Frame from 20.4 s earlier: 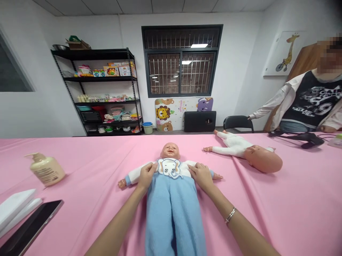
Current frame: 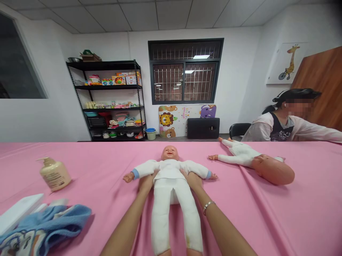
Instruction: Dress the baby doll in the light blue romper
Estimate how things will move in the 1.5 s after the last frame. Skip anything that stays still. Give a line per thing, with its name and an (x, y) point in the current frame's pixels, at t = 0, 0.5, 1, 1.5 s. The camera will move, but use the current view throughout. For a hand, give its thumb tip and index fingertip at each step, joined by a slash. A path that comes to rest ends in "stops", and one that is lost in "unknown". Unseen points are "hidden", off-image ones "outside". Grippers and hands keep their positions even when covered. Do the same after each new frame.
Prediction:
left hand: (157, 170)/(153, 172) (154, 177)/(154, 174) (153, 195)/(152, 181) (154, 199)/(160, 184)
right hand: (182, 169)/(187, 179) (190, 174)/(190, 174) (197, 184)/(199, 173) (179, 177)/(180, 172)

